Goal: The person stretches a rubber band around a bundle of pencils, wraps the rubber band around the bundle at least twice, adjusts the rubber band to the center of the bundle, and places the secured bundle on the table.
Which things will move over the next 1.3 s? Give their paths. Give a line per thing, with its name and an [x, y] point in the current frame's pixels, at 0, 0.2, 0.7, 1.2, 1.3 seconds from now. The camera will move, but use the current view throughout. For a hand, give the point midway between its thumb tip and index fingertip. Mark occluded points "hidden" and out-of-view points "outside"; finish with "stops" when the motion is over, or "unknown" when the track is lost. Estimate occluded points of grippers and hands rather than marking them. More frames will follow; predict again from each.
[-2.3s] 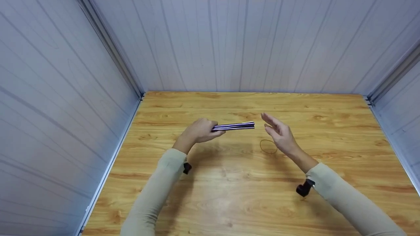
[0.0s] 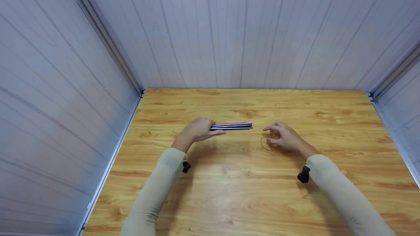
yellow rubber band: [269, 144] [269, 144] [268, 144] [268, 131] [269, 128]
right hand: [263, 134] [263, 134] [264, 136] [269, 124] [270, 121]

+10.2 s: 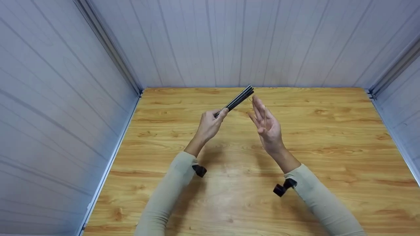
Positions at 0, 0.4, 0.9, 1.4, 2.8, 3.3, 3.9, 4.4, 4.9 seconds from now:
bundle of purple pencils: [232, 104] [237, 112] [241, 121] [240, 123] [235, 109] [233, 104] [237, 118] [241, 124] [238, 124]
yellow rubber band: [254, 112] [263, 114] [259, 118] [255, 122] [250, 124] [260, 121] [265, 120] [260, 123] [253, 123]
left hand: [223, 115] [224, 120] [228, 126] [227, 125] [225, 118] [223, 116] [222, 122] [226, 127] [223, 126]
right hand: [257, 111] [260, 111] [250, 117] [247, 121] [242, 128] [262, 118] [260, 116] [251, 123] [257, 122]

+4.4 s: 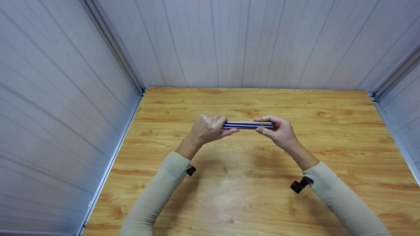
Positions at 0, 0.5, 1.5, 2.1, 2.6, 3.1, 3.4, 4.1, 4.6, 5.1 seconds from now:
bundle of purple pencils: [243, 125] [240, 124] [252, 126] [247, 126] [249, 129] [249, 125] [248, 127] [249, 126] stops
left hand: [228, 127] [225, 127] [235, 129] [233, 128] [236, 128] [234, 123] [233, 125] [236, 126] stops

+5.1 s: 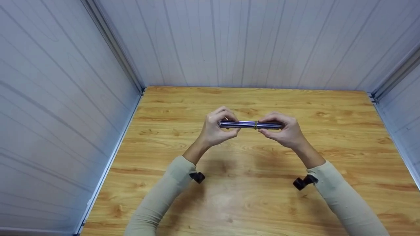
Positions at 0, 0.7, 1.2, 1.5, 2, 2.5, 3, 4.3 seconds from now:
bundle of purple pencils: [251, 125] [252, 126] [251, 126] [251, 128] [251, 127] [251, 128] [248, 128] [247, 133]
yellow rubber band: [256, 125] [256, 126] [255, 126] [253, 128] [253, 127] [252, 129] [248, 128] [249, 133]
left hand: [237, 124] [239, 124] [238, 124] [240, 126] [239, 126] [240, 127] [235, 126] [233, 133]

